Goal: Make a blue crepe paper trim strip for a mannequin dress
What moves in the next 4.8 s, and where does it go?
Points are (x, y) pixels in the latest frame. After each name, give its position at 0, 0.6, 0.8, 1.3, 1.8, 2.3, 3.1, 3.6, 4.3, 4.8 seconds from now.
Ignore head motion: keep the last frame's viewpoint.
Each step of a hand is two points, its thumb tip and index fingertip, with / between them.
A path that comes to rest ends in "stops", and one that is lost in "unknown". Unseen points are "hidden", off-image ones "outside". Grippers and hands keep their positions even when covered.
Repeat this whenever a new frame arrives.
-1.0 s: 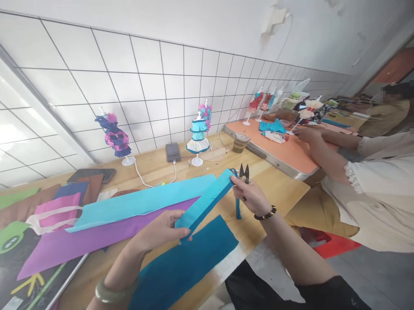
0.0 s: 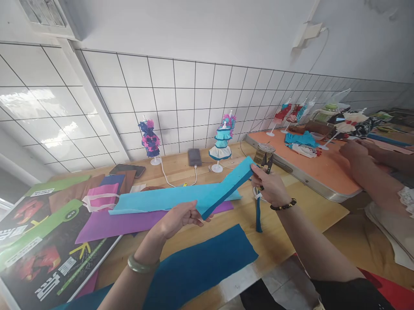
light blue crepe paper strip with dark blue trim: (224, 188) (203, 200) (195, 200) (173, 191) (177, 193) (167, 193) (167, 196) (169, 197) (173, 194) (177, 192)
black and yellow thread snips: (267, 164) (217, 160) (205, 160) (209, 189) (210, 187) (193, 209) (193, 207) (195, 205) (209, 204) (218, 224)
left hand: (197, 201)/(200, 218) (212, 225)/(207, 228) (208, 221)/(205, 223) (185, 189)/(186, 194) (189, 193)/(188, 191) (177, 187)/(170, 179) (182, 189)/(175, 183) (183, 191)/(178, 189) (185, 191)/(180, 185) (196, 202)/(192, 190)
right hand: (251, 165)/(265, 177) (205, 171)/(224, 172) (196, 167)/(204, 171) (197, 198)/(196, 192) (198, 194)/(197, 188) (196, 199)/(187, 208) (196, 195)/(193, 214) (198, 195)/(196, 213) (212, 195)/(202, 205) (219, 214)/(211, 222)

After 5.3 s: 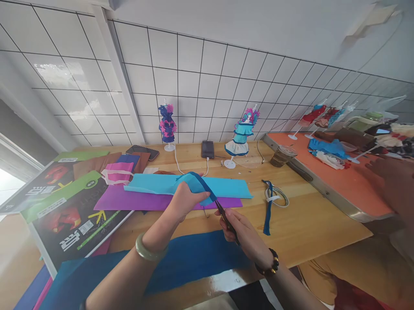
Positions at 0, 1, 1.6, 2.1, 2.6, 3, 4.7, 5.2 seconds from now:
light blue crepe paper strip with dark blue trim: (194, 181) (198, 185) (198, 184) (193, 182) (196, 182) (200, 186) (204, 190) (204, 190)
black and yellow thread snips: (224, 218) (223, 215) (223, 215) (227, 208) (232, 208) (234, 204) (216, 205) (215, 205)
left hand: (212, 193)/(206, 174) (214, 196)/(210, 182) (215, 197)/(210, 182) (208, 188)/(203, 176) (210, 188)/(207, 182) (214, 191)/(213, 186) (219, 201)/(217, 201) (217, 201)/(214, 202)
right hand: (226, 209)/(217, 216) (225, 207)/(217, 215) (224, 207)/(217, 215) (230, 209)/(223, 211) (232, 213)/(229, 205) (237, 208)/(233, 199) (254, 177)/(250, 179) (255, 175)/(256, 172)

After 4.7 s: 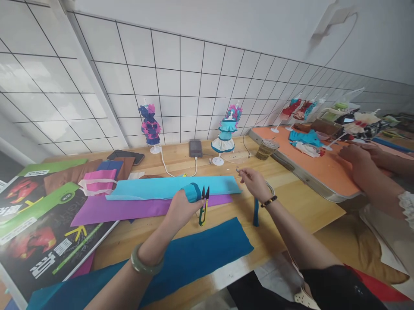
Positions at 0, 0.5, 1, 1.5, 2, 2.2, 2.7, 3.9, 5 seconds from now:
light blue crepe paper strip with dark blue trim: (191, 191) (191, 191) (190, 191) (185, 186) (191, 191) (186, 189) (192, 194) (185, 196) (185, 194)
black and yellow thread snips: (204, 205) (204, 205) (202, 205) (200, 198) (212, 203) (222, 197) (219, 196) (221, 208) (219, 190)
left hand: (206, 201)/(205, 201) (205, 201)/(202, 202) (204, 201)/(202, 201) (200, 194)/(201, 191) (208, 195)/(207, 200) (199, 185)/(203, 190) (201, 188)/(205, 184) (184, 178)/(188, 181) (190, 181)/(198, 187)
right hand: (241, 172)/(237, 174) (242, 170)/(243, 167) (244, 166)/(245, 163) (239, 173)/(237, 169) (206, 210)/(201, 205) (216, 205)/(213, 203) (205, 207)/(213, 208) (209, 220)/(215, 221) (207, 195)/(214, 198)

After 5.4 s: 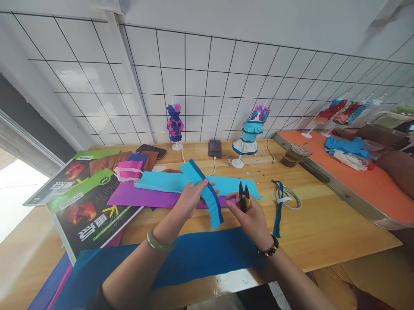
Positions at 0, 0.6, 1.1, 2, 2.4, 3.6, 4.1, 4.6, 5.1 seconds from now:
light blue crepe paper strip with dark blue trim: (204, 189) (204, 185) (206, 188) (202, 188) (207, 190) (199, 179) stops
black and yellow thread snips: (245, 198) (218, 201) (226, 203) (237, 202) (236, 202) (228, 216) stops
left hand: (210, 178)/(216, 186) (217, 185)/(206, 199) (213, 183)/(208, 197) (205, 172)/(209, 183) (216, 187)/(215, 187) (208, 181)/(203, 176) (209, 183)/(204, 171) (212, 187)/(207, 182) (212, 186)/(208, 181)
right hand: (227, 201)/(235, 204) (220, 199)/(214, 197) (222, 199)/(220, 201) (224, 210)/(231, 212) (222, 207)/(230, 211) (229, 207)/(223, 219) (228, 206)/(222, 218) (227, 202)/(221, 216) (227, 202)/(221, 215)

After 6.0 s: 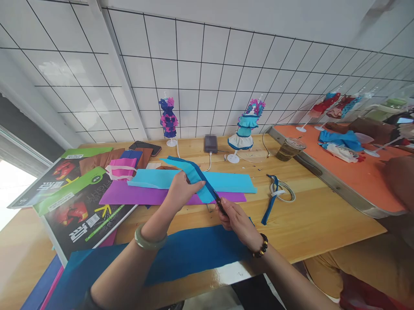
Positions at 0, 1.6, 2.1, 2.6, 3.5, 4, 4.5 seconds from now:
light blue crepe paper strip with dark blue trim: (194, 176) hidden hidden (205, 182) (206, 182) (205, 181) (209, 185)
right hand: (222, 198)/(216, 211) (222, 197)/(220, 212) (223, 196)/(226, 212) (223, 196)/(226, 212) (224, 197)/(226, 213) (227, 197)/(220, 213) (226, 196)/(226, 212)

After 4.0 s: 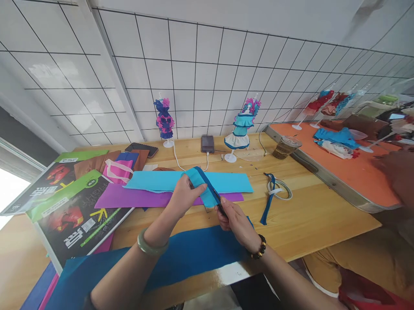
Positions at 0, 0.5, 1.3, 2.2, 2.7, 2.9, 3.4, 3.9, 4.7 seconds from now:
left hand: (210, 184)/(202, 182) (213, 191)/(207, 187) (214, 192)/(208, 187) (216, 192)/(213, 178) (212, 186)/(206, 172) (210, 186)/(205, 170) (216, 193)/(211, 188) (217, 193)/(213, 187) (217, 193)/(213, 177)

